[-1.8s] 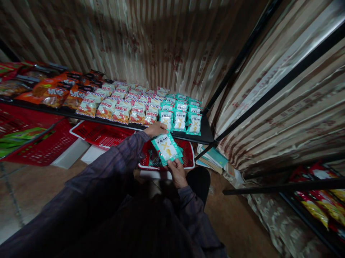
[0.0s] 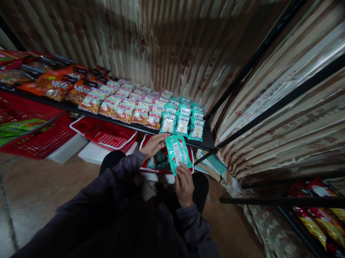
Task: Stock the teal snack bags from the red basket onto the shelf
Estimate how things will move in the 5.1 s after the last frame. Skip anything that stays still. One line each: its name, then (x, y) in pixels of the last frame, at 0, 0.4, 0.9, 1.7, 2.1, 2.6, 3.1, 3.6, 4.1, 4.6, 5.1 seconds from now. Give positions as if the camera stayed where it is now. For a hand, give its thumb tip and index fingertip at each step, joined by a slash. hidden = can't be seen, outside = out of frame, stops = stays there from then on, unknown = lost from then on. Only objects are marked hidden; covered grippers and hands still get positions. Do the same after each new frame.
teal snack bag: (178, 153) (177, 154) (178, 152) (174, 157) (172, 159) (174, 159) (173, 164) (179, 159) stops
right hand: (178, 175)/(173, 171) (176, 175)/(173, 170) (185, 164)/(185, 165) (182, 169)/(182, 172) (186, 168)/(183, 169) (188, 170)/(184, 176) (182, 165)/(178, 162) (186, 161)/(183, 162) (186, 159)/(183, 158) (184, 162)/(181, 155) unknown

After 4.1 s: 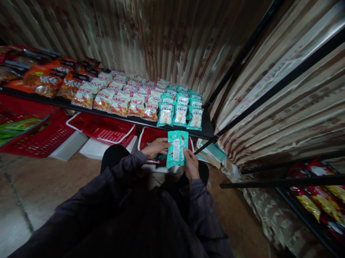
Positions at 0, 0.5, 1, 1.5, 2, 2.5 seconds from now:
teal snack bag: (177, 149) (176, 150) (178, 150) (174, 151) (179, 146) (184, 139)

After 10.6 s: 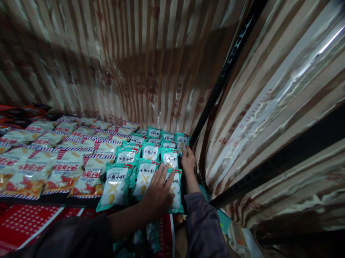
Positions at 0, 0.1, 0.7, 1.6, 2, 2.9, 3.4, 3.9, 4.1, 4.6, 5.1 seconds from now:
left hand: (172, 194)/(177, 175) (175, 192)/(176, 172) (174, 173)/(170, 158) (171, 169)/(170, 157) (173, 169)/(171, 158) (165, 203)/(164, 184) (167, 196)/(166, 179) (168, 196)/(167, 179) (168, 195)/(167, 178) stops
right hand: (185, 151)/(184, 146) (186, 150)/(183, 147) (178, 158)/(179, 150) (175, 156)/(178, 151) (182, 157)/(181, 152) (175, 179)/(179, 169) (173, 178)/(184, 165) (173, 177)/(179, 165) (171, 176)/(179, 164) (171, 180)/(182, 168) (169, 182)/(177, 169)

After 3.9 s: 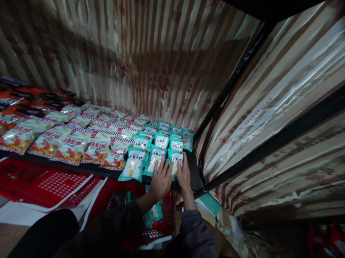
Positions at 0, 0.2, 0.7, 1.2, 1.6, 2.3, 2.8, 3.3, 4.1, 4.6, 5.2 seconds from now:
left hand: (173, 176)/(173, 163) (173, 176)/(174, 163) (173, 177)/(173, 164) (171, 176)/(172, 163) (171, 176)/(172, 163) (176, 173)/(179, 159) (173, 172)/(177, 159) (174, 171)/(177, 159) (180, 156)/(178, 143) (174, 141)/(170, 133) (172, 141)/(169, 133)
right hand: (179, 162)/(184, 154) (177, 162)/(184, 154) (177, 165)/(186, 157) (175, 165)/(182, 157) (178, 163)/(185, 156) (184, 146)/(184, 142) (179, 143)/(177, 142) (178, 144)/(176, 141) (184, 140)/(184, 137) (181, 136)/(181, 133) (181, 136)/(179, 133)

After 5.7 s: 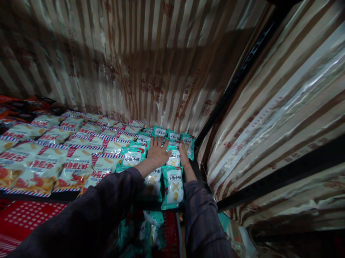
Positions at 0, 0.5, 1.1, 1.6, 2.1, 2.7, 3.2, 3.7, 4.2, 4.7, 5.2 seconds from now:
left hand: (170, 151)/(167, 140) (173, 157)/(169, 144) (175, 202)/(172, 181) (172, 195)/(174, 176) (170, 197)/(172, 176) (167, 204)/(171, 182) (166, 214)/(173, 189) (155, 248)/(165, 224) (125, 251)/(128, 245) unknown
right hand: (180, 143)/(180, 139) (196, 148)/(192, 143) (190, 178)/(186, 169) (186, 178)/(184, 169) (181, 178)/(183, 170) (179, 181)/(185, 173) (182, 185)/(187, 176) (168, 237)/(167, 215) (132, 255)/(131, 240) outside/(131, 246) (136, 256)/(133, 244)

